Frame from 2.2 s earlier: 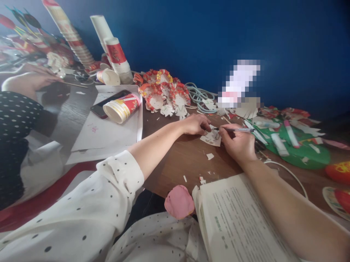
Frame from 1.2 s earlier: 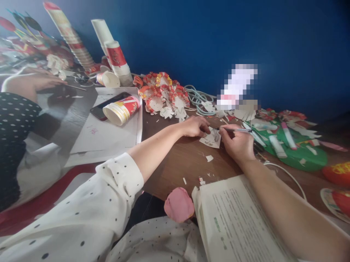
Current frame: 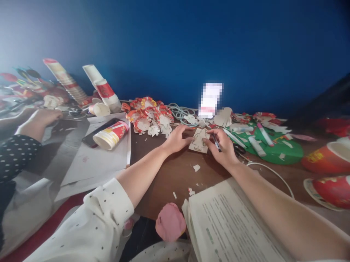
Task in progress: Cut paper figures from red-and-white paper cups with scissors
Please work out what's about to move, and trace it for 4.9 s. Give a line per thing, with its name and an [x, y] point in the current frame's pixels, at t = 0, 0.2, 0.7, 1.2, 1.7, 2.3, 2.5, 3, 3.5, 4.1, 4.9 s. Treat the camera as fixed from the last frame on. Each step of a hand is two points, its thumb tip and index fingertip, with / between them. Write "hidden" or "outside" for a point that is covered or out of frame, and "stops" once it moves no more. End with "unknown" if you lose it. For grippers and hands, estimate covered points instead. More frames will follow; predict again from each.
silver and black pen: [217, 143] [226, 137] [242, 130] [227, 126] [215, 133] [210, 136] [190, 138] stops
squarish white piece of cup paper: [199, 142] [202, 138] [208, 133] [207, 132] [195, 122] [194, 123] [195, 123] [206, 125] [207, 125] [201, 126] [198, 123]
small white cut-out paper figure: [201, 138] [204, 134] [210, 129] [211, 129] [207, 136] [203, 143] stops
black-handled scissors: [238, 148] [238, 148] [238, 148] [238, 148] [238, 148] [238, 148] [238, 148] [238, 148] [238, 148] [238, 148] [231, 132]
left hand: [194, 138]/[193, 130] [197, 132]/[195, 128] [205, 128]/[203, 132] [200, 128]/[200, 130] [187, 122]/[189, 123] [188, 124]/[190, 122] [190, 124]/[190, 122] [202, 127]/[200, 127] [203, 128]/[201, 130] [200, 131]/[199, 130] [198, 127]/[197, 127]
right hand: [202, 139]/[208, 133] [206, 136]/[213, 130] [210, 131]/[217, 128] [215, 130]/[215, 127] [209, 138]/[211, 131] [210, 143]/[202, 139] [209, 142]/[204, 131] [212, 132]/[213, 134] [212, 133]/[211, 134] [231, 114]/[228, 115] [230, 135]/[227, 126]

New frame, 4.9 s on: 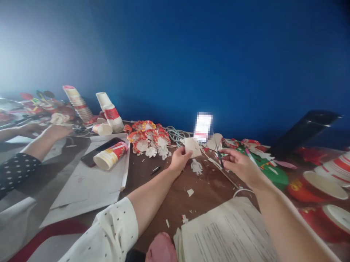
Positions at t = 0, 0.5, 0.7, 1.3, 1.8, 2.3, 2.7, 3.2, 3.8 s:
squarish white piece of cup paper: [192, 147] [189, 145] [188, 145] [189, 143] [190, 144] [189, 145] [189, 144] [182, 141] [180, 140]
black-handled scissors: [220, 157] [209, 157] [211, 157] [205, 161] [210, 159] [220, 164] [224, 170] stops
left hand: [192, 151]/[191, 151] [192, 151]/[191, 147] [192, 152]/[190, 147] [192, 152]/[191, 145] [192, 151]/[190, 147] [189, 150]/[189, 147] [187, 149]/[187, 147] [181, 146]/[181, 146] [179, 146]/[179, 145]
right hand: [219, 161]/[216, 152] [208, 161]/[207, 154] [208, 161]/[209, 154] [203, 165]/[203, 155] [208, 161]/[210, 153] [223, 168]/[226, 169] [221, 158]/[221, 157] [216, 158]/[216, 158] [189, 156]/[187, 158]

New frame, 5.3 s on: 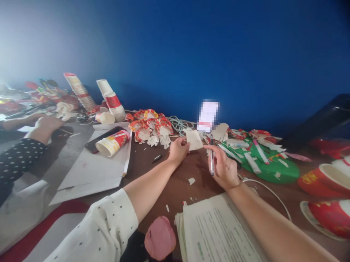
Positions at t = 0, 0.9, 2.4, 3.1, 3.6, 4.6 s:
silver and black pen: [212, 160] [205, 165] [196, 152] [193, 150] [192, 151] [188, 152]
squarish white piece of cup paper: [194, 140] [193, 156] [191, 157] stops
left hand: [190, 143]/[191, 139] [189, 164]/[188, 168] [191, 179]/[190, 178] [193, 180]/[190, 180] stops
right hand: [211, 155]/[206, 146] [203, 161]/[199, 158] [193, 148]/[193, 150] stops

